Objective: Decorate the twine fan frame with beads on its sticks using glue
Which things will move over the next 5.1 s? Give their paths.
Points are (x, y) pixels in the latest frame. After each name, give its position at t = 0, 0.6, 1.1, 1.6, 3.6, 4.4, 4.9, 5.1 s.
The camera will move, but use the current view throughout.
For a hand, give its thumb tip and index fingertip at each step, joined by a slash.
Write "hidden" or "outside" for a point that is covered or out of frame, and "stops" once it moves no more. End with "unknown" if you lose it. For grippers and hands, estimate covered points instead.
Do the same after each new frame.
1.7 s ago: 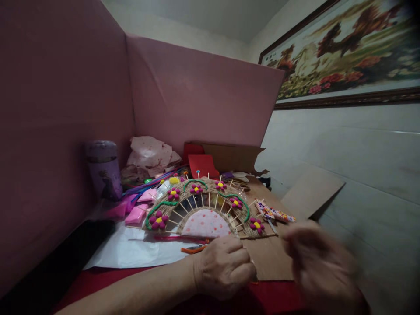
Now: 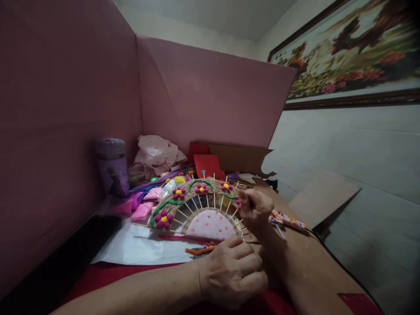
left hand: (260, 282)/(258, 279) (245, 248)/(244, 250) (244, 247)/(245, 246) (240, 240)/(238, 242) unknown
right hand: (241, 191)/(242, 202) (225, 197)/(228, 201) (232, 197)/(232, 207) (230, 196)/(231, 199) (220, 203)/(219, 209) stops

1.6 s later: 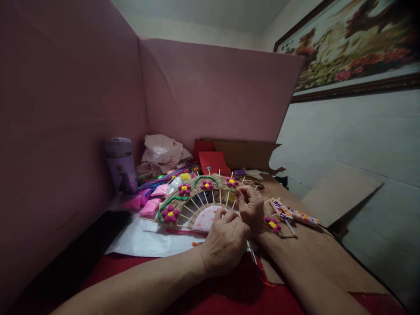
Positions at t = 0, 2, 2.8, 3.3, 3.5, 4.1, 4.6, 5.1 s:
right hand: (236, 191)/(236, 194) (225, 198)/(224, 204) (224, 197)/(224, 204) (225, 197)/(225, 204) (224, 197)/(224, 203) (215, 206)/(220, 209) stops

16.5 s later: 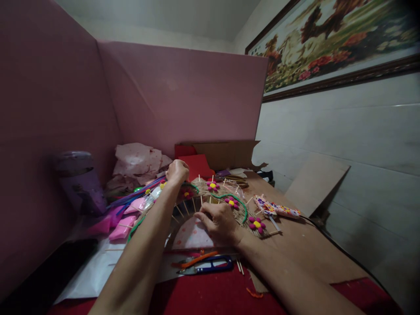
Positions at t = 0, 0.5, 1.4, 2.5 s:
left hand: (187, 174)/(190, 170) (187, 173)/(190, 170) (189, 153)/(190, 152) (236, 158)/(234, 162)
right hand: (197, 214)/(202, 218) (197, 214)/(202, 218) (200, 211)/(205, 216) (217, 196)/(217, 204)

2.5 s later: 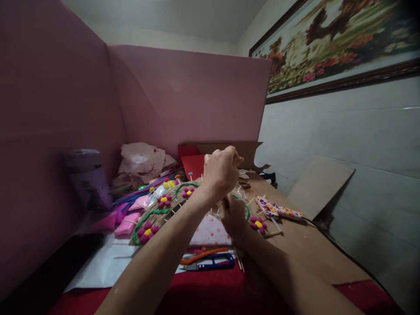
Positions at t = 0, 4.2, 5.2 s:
left hand: (239, 157)/(236, 162) (243, 176)/(241, 181) (228, 181)/(227, 185)
right hand: (219, 195)/(219, 203) (235, 184)/(233, 181) (228, 188)/(233, 184)

